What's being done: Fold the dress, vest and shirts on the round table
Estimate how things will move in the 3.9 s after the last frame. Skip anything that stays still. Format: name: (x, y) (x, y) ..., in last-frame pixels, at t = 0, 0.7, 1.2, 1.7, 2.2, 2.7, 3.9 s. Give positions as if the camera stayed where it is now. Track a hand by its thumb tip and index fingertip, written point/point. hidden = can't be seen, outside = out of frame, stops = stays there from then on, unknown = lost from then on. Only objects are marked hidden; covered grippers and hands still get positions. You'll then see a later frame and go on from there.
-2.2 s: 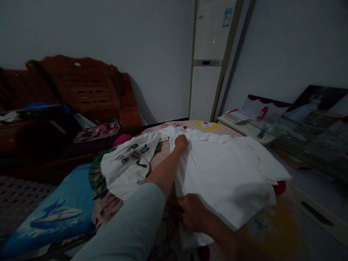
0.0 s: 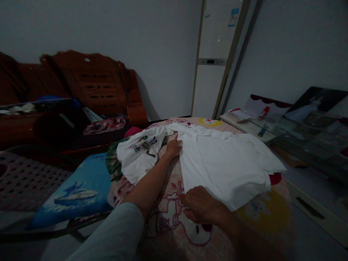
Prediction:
plain white T-shirt: (219, 164) (218, 164) (217, 162) (207, 163) (201, 163) stops
left hand: (180, 147)/(182, 143) (180, 146)/(182, 140) (183, 138)/(185, 134) (173, 136)/(174, 130) (180, 141)/(181, 134) (225, 222)/(224, 210) (226, 205)/(232, 198)
right hand: (186, 213)/(185, 207) (192, 202)/(190, 205) (193, 203)/(190, 203) (179, 202)/(173, 202) (172, 192)/(170, 193) (247, 170)/(248, 168) (246, 181)/(241, 171)

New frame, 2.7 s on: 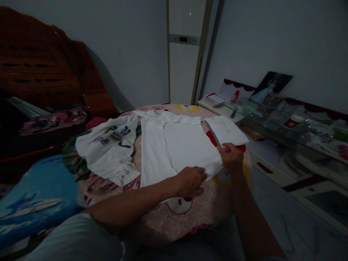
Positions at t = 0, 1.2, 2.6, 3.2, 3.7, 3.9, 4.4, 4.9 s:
plain white T-shirt: (178, 147) (180, 148) (172, 147) (165, 149) (167, 147) (169, 148) (171, 149) (171, 149)
left hand: (203, 193)/(203, 184) (204, 179)/(209, 172) (198, 161)/(196, 161) (190, 168)/(194, 163) (191, 172)/(198, 169) (190, 175)/(195, 175) (176, 138)/(174, 137) (173, 125)/(172, 120)
right hand: (219, 147)/(221, 146) (219, 156)/(215, 148) unknown

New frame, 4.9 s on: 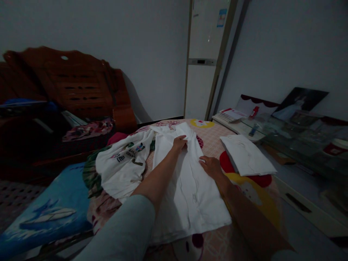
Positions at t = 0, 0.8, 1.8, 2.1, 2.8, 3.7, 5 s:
left hand: (186, 142)/(185, 136) (181, 147)/(183, 140) (207, 219)/(209, 220) (203, 219)/(208, 221) (179, 164)/(183, 160) (182, 152)/(185, 148) (184, 163)/(189, 156)
right hand: (200, 161)/(199, 159) (203, 159)/(200, 157) (210, 154)/(208, 154) (210, 155)/(207, 154) (207, 158)/(204, 157) (204, 163)/(200, 159) (190, 176)/(188, 164)

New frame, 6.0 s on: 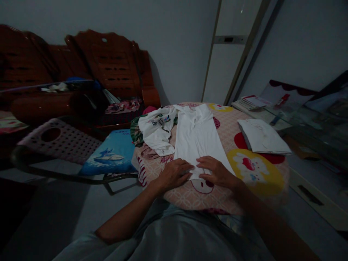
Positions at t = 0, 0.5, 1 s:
left hand: (189, 174)/(193, 169) (181, 172)/(189, 166) (181, 166)/(186, 161)

